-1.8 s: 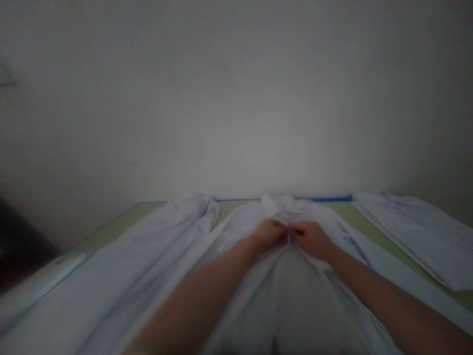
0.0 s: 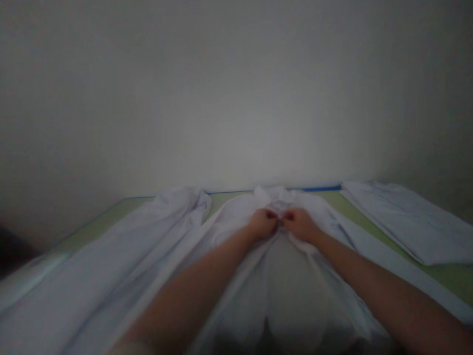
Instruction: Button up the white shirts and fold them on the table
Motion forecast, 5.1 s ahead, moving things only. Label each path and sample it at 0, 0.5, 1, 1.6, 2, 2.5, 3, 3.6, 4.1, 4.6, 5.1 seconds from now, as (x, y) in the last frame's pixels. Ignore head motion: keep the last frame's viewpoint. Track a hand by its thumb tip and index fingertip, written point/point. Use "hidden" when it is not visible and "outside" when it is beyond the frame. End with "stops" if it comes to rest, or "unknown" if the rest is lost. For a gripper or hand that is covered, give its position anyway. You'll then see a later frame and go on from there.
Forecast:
white long-sleeved button-up shirt: (281, 268) (281, 266) (279, 258) (277, 252) (280, 259) (287, 278) (283, 273) (283, 269) stops
left hand: (278, 222)/(278, 224) (272, 221)/(275, 219) (254, 210)/(253, 202) (255, 200)/(249, 191) unknown
right hand: (284, 221)/(285, 226) (284, 221)/(283, 224) (295, 207)/(294, 201) (289, 198)/(290, 190) (317, 246)/(326, 240) (326, 239)/(319, 235) (294, 254)/(307, 256) (284, 232)/(283, 237) (282, 230)/(279, 233) stops

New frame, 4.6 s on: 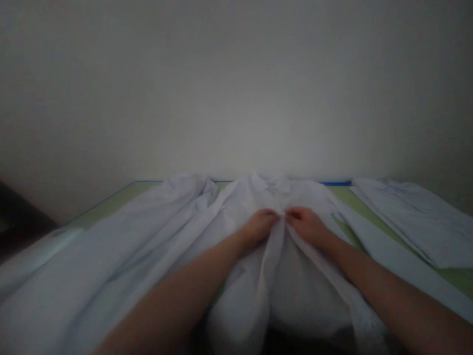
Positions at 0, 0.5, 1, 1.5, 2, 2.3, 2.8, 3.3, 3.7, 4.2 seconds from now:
left hand: (279, 219)/(281, 223) (280, 221)/(280, 226) (279, 223)/(279, 227) (277, 227)/(278, 231) (279, 223)/(278, 231) (280, 225)/(278, 232) (279, 225)/(277, 231) (282, 229)/(276, 233) (281, 228)/(281, 224) unknown
right hand: (285, 218)/(283, 220) (288, 218)/(284, 219) (285, 223)/(280, 225) (281, 227)/(282, 226) (282, 227)/(282, 228) (283, 228)/(286, 230) (284, 226)/(286, 229) (285, 231)/(286, 233) (289, 237)/(291, 240) (316, 272)/(326, 277)

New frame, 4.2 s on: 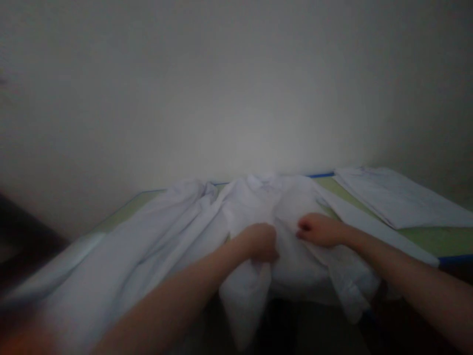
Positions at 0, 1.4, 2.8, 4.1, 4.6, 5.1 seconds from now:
right hand: (299, 236)/(307, 239) (287, 249)/(287, 252) (290, 256)/(294, 263) (288, 254)/(288, 259) (279, 208)/(279, 204) (284, 202)/(286, 191)

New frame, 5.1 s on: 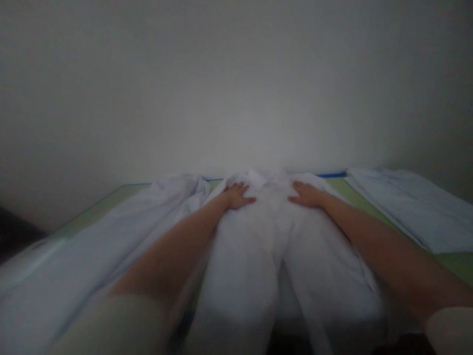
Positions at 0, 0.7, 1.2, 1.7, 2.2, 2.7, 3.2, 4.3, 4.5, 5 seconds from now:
white long-sleeved button-up shirt: (277, 244) (275, 240) (281, 260) (287, 278) (289, 271) (294, 266) (295, 271) stops
right hand: (289, 199)/(292, 184) (288, 189)/(288, 177) (301, 298)/(321, 290) (312, 289)/(323, 292) (316, 331)/(317, 324) (323, 337)/(327, 344) (325, 336)/(322, 338) (320, 346)/(314, 339) (317, 349)/(313, 342) (319, 344)/(326, 353)

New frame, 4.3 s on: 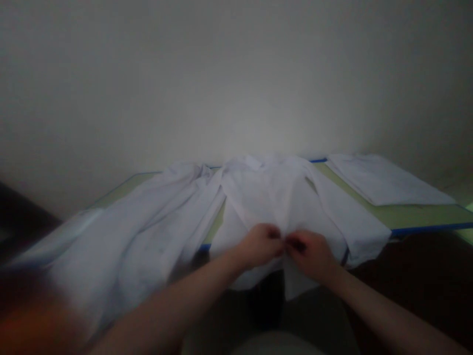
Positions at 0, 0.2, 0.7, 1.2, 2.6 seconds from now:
white long-sleeved button-up shirt: (274, 207) (274, 207) (274, 207) (274, 207) (272, 221)
left hand: (282, 246)/(280, 250) (282, 241)/(280, 249) (281, 242)/(279, 251) (278, 244)/(279, 249) (193, 282)/(201, 273)
right hand: (287, 245)/(285, 245) (286, 246)/(284, 246) (287, 245)/(292, 251) (287, 245)/(292, 252) (356, 222)/(361, 221)

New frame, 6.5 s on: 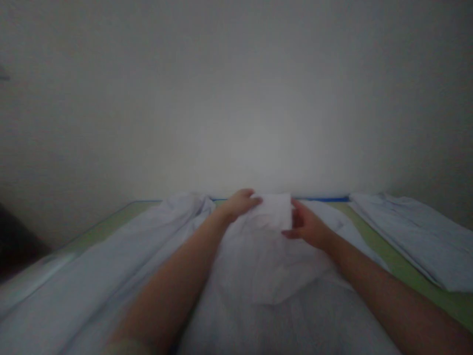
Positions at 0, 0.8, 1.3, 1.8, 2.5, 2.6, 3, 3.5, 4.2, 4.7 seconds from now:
left hand: (262, 201)/(258, 200) (287, 215)/(277, 223) (283, 213)/(281, 217) (281, 204)/(273, 211) (285, 212)/(282, 215) (283, 213)/(282, 216) (282, 217)/(281, 221) (282, 214)/(284, 216) (289, 216)/(284, 212) (284, 213)/(286, 215)
right hand: (286, 236)/(282, 199) (289, 211)/(291, 215) (289, 214)/(287, 210) (294, 209)/(295, 208) (289, 215)/(289, 213) (290, 214)/(290, 213) (290, 217)/(291, 218) (289, 219)/(288, 219) (290, 216)/(285, 215) (290, 213)/(293, 210)

